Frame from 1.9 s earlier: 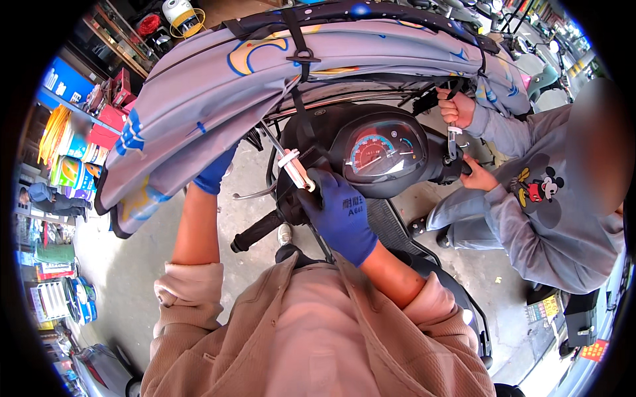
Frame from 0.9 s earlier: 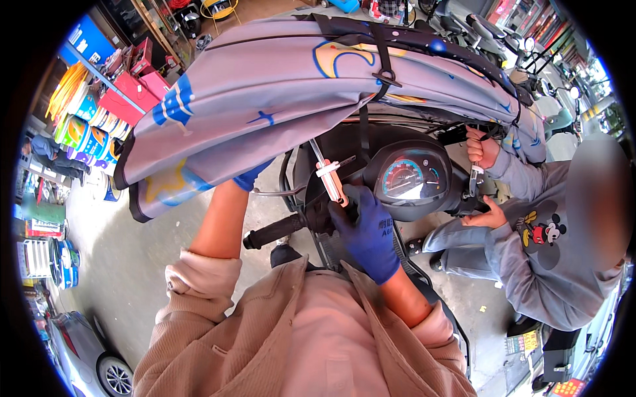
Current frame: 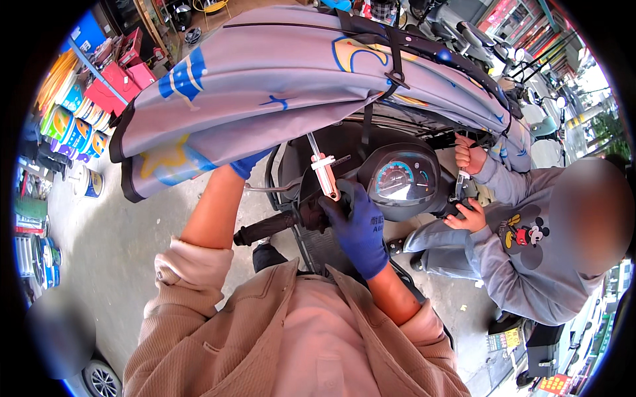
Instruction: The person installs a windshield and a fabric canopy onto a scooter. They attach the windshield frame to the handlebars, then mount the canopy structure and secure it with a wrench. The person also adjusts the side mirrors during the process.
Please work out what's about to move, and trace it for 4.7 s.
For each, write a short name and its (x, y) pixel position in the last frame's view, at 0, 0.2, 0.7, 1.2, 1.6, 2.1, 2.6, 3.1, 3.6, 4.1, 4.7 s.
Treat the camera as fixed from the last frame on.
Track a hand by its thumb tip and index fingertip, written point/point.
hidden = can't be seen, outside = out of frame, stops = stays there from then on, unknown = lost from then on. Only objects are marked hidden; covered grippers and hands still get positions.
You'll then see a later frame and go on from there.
folded grey patterned canopy with frame: (328, 79) (327, 80) (324, 82) (326, 77) (333, 75) (356, 82) (340, 89) (346, 82) (361, 67) (335, 54) (336, 100)
metal mounting bracket with clamp lever: (326, 177) (326, 176) (329, 177) (330, 182) (414, 235) hidden hidden hidden hidden hidden hidden
metal mounting bracket with clamp lever: (461, 186) (461, 186) (461, 186) (461, 186) (461, 186) (461, 186) (458, 181) (458, 194) (400, 274) (363, 306) (362, 247)
left hand: (272, 118)/(271, 98) (281, 125)/(271, 99) (285, 131)/(272, 104) (284, 115)/(275, 88) (283, 109)/(279, 83) (271, 117)/(267, 92) (275, 126)/(269, 102) (274, 113)/(273, 93) (310, 87)/(305, 69) (347, 75)/(340, 59) (367, 132)/(375, 126)
right hand: (327, 202)/(341, 185) (325, 198)/(346, 175) (342, 155)/(347, 150) (346, 164)/(345, 159) (422, 229)/(420, 226) (470, 186)/(483, 189) (459, 176)/(467, 184) (465, 199)/(469, 199) (421, 272)/(413, 275) (382, 312)/(373, 314) (384, 259)/(382, 254)

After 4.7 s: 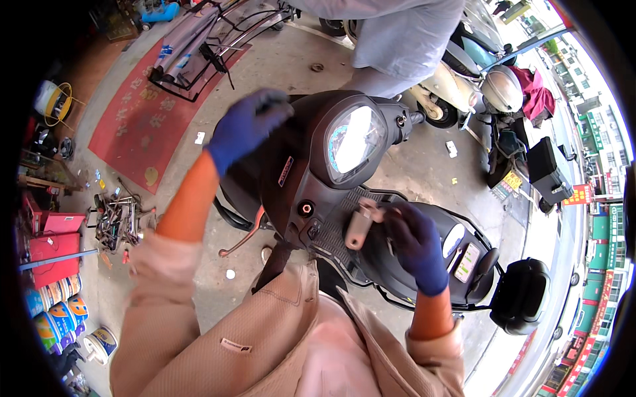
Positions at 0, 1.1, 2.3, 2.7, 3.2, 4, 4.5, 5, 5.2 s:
metal mounting bracket with clamp lever: hidden hidden (338, 210) (285, 187) (283, 192) stops
metal mounting bracket with clamp lever: (361, 224) (303, 193) (284, 217) (229, 192) (247, 182) stops
left hand: (279, 112)/(282, 99) (309, 200)/(289, 169) (275, 218)/(256, 190) (257, 194)/(226, 171) (272, 190)/(244, 158) stops
right hand: (388, 221)/(381, 216) (339, 207)/(333, 206) (345, 199)/(328, 189) (288, 169)/(275, 156) (303, 182)/(297, 161) (310, 209)/(311, 188) stops

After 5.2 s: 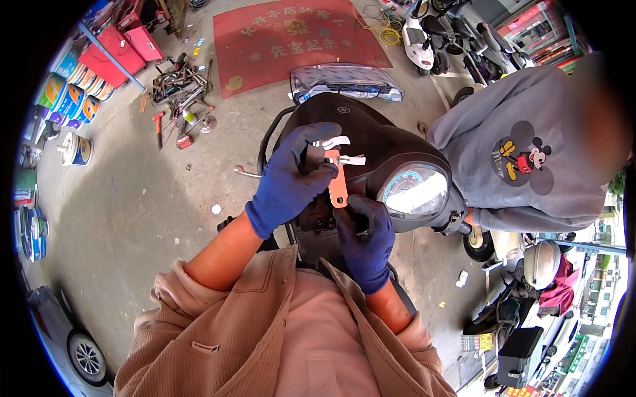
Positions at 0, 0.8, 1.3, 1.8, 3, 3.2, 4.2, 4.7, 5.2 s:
metal mounting bracket with clamp lever: (336, 179) (337, 181) (338, 180) (339, 179) (312, 161) (321, 171) (435, 181) (462, 203) (459, 203)
metal mounting bracket with clamp lever: (317, 152) (319, 155) (319, 154) (320, 154) (288, 143) (300, 143) (319, 198) stops
left hand: (331, 173)/(332, 131) (330, 173)/(335, 131) (327, 176)/(333, 133) (327, 174)/(333, 133) (293, 156)/(292, 120) (305, 162)/(304, 120) (320, 183)/(330, 136) (319, 177)/(332, 138) (321, 177)/(334, 138)
right hand: (340, 213)/(356, 200) (342, 212)/(354, 202) (343, 211)/(355, 201) (344, 211)/(356, 200) (349, 213)/(357, 199) (348, 213)/(357, 200) (443, 192)/(452, 179) (469, 199)/(471, 195) (468, 199)/(465, 195)

